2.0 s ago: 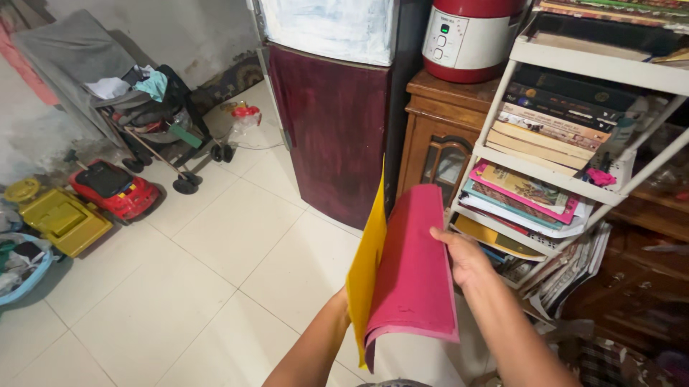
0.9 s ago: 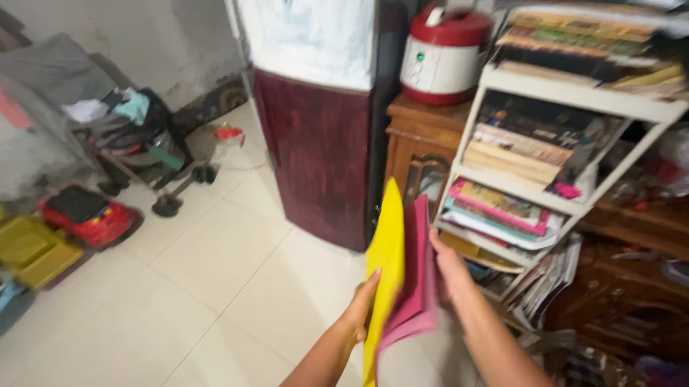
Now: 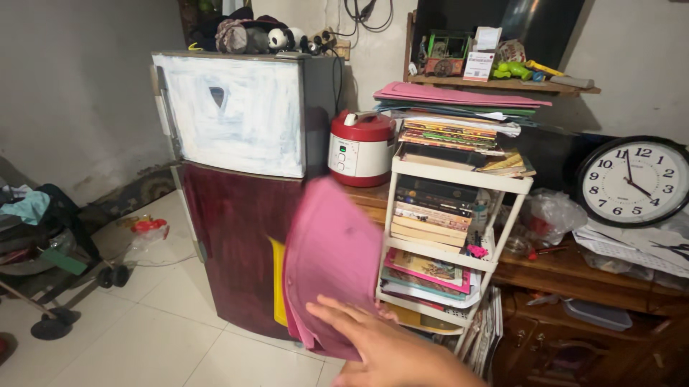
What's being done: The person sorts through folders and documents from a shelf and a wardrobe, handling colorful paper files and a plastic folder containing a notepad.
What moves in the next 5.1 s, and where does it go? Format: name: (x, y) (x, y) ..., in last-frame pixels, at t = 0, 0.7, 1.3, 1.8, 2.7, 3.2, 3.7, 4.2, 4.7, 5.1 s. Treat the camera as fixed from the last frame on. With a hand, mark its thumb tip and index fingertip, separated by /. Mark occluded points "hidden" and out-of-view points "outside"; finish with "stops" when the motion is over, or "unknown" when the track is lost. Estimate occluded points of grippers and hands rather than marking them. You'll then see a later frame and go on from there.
yellow folder bundled with pink files: (334, 269) (344, 201) (435, 105) (464, 39) (454, 81) (455, 73) (465, 73) (462, 78) (461, 78) (469, 77)
left hand: (341, 305)/(356, 297) (305, 237)/(318, 226) (335, 144)/(335, 140) (377, 61)/(372, 68) (387, 78)/(355, 80) (432, 100)/(433, 66) (433, 97)/(437, 78) (413, 104)/(435, 83) (426, 96)/(433, 85) (431, 93)/(432, 75)
right hand: outside/(317, 304) (425, 220)/(444, 207) (516, 145)/(541, 120) (556, 49)/(572, 38) (501, 89)/(516, 87) (470, 91)/(473, 65) (473, 102)/(471, 80) (471, 104)/(470, 89) (470, 104)/(470, 90) (483, 103)/(489, 80)

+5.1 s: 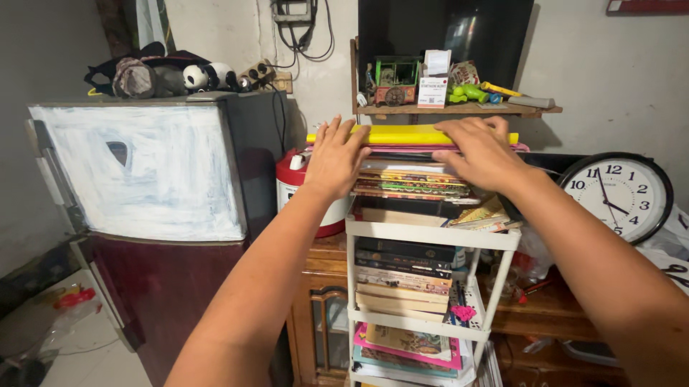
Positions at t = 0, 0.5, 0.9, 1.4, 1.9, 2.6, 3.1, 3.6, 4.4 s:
left hand: (369, 149)/(367, 126) (364, 148)/(361, 129) (363, 162)/(369, 123) (392, 201)/(406, 152) (427, 339)/(428, 285) outside outside outside outside
right hand: (436, 157)/(438, 127) (442, 151)/(441, 130) (440, 157)/(443, 124) (440, 188)/(441, 148) (467, 331)/(476, 283) outside outside unknown

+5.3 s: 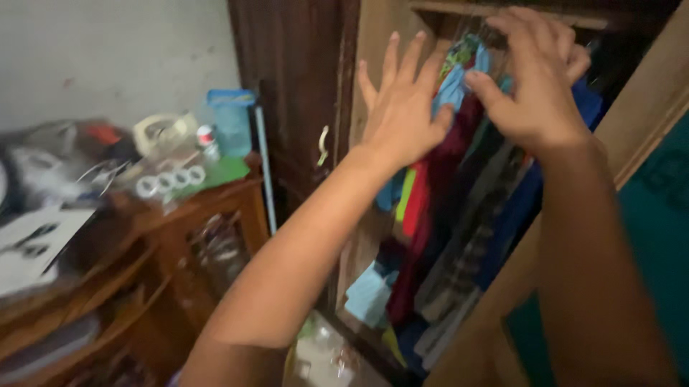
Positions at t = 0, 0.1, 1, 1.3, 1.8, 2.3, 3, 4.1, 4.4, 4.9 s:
left hand: (445, 112)/(440, 50) (439, 94)/(437, 34) outside outside outside outside outside outside outside outside
right hand: (472, 85)/(495, 24) (477, 60)/(499, 3) outside outside outside outside outside outside outside outside

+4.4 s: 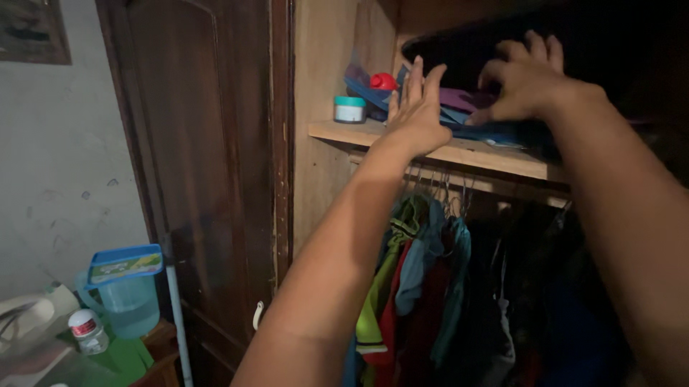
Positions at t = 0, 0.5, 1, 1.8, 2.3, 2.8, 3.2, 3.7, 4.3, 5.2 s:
bunch of pink and blue paper folders: (463, 102) (474, 89) (473, 94) (474, 88) (476, 84) (459, 101) (448, 164) (464, 352) (338, 365) outside
flat black case: (517, 48) (510, 30) (504, 47) (529, 50) (527, 56) (504, 89) (477, 130) (477, 130) hidden hidden
left hand: (441, 137)/(442, 66) (443, 137)/(432, 62) (445, 132)/(440, 124) (448, 131)/(438, 104) (453, 126)/(437, 93) (440, 92)/(412, 66) (434, 99)/(399, 95) (327, 143)/(365, 128) (244, 275)/(269, 256) outside
right hand: (478, 123)/(490, 80) (490, 80)/(490, 52) (486, 85)/(491, 70) (476, 76)/(458, 73) (480, 105)/(477, 94) (494, 66)/(487, 51) (523, 86)/(498, 79) (453, 219)/(424, 213) outside outside

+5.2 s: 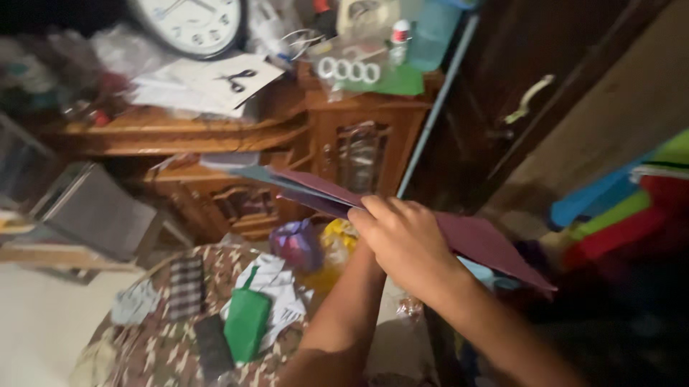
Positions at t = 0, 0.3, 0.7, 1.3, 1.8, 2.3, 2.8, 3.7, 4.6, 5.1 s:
bunch of pink and blue paper folders: (404, 228) (306, 219) (273, 241) (177, 269) (207, 251) (204, 245) (204, 254) (202, 283) (346, 188) (474, 86)
small dark notepad: hidden hidden (235, 225) (168, 246) (179, 254) (172, 265) (122, 307) (171, 255) (386, 138) outside
left hand: (379, 205)/(373, 209) (319, 229)/(321, 224) (232, 224)/(245, 211) (176, 267)/(191, 240) (184, 259)/(195, 238) (178, 239)/(184, 216) (195, 230)/(205, 211) (192, 223)/(208, 208) (363, 156)/(379, 157) (506, 53)/(531, 58)
right hand: (377, 231)/(364, 219) (317, 255)/(316, 237) (252, 246)/(245, 225) (178, 349)/(133, 328) (200, 284)/(158, 273) (223, 294)/(205, 278) (184, 297)/(171, 285) (195, 295)/(202, 263) (429, 157)/(427, 145) outside

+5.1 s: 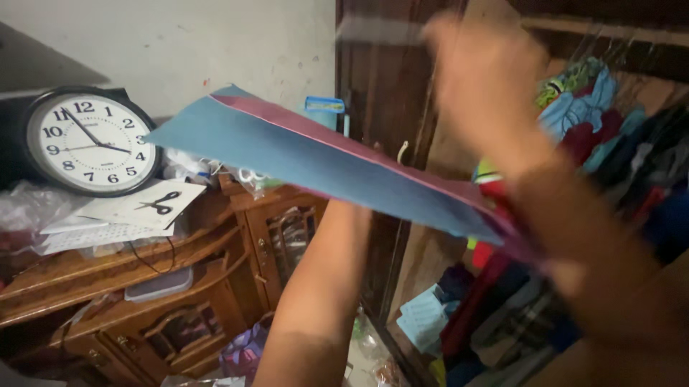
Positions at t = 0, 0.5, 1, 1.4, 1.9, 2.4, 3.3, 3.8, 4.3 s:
bunch of pink and blue paper folders: (339, 170) (356, 133) (289, 173) (256, 248) outside outside hidden hidden hidden
left hand: (350, 144)/(368, 143) (355, 113)/(372, 112) (284, 134)/(303, 127) (198, 248)/(212, 229) outside outside unknown
right hand: (435, 63)/(431, 54) outside (326, 198)/(294, 162) (253, 245)/(246, 245) outside outside unknown

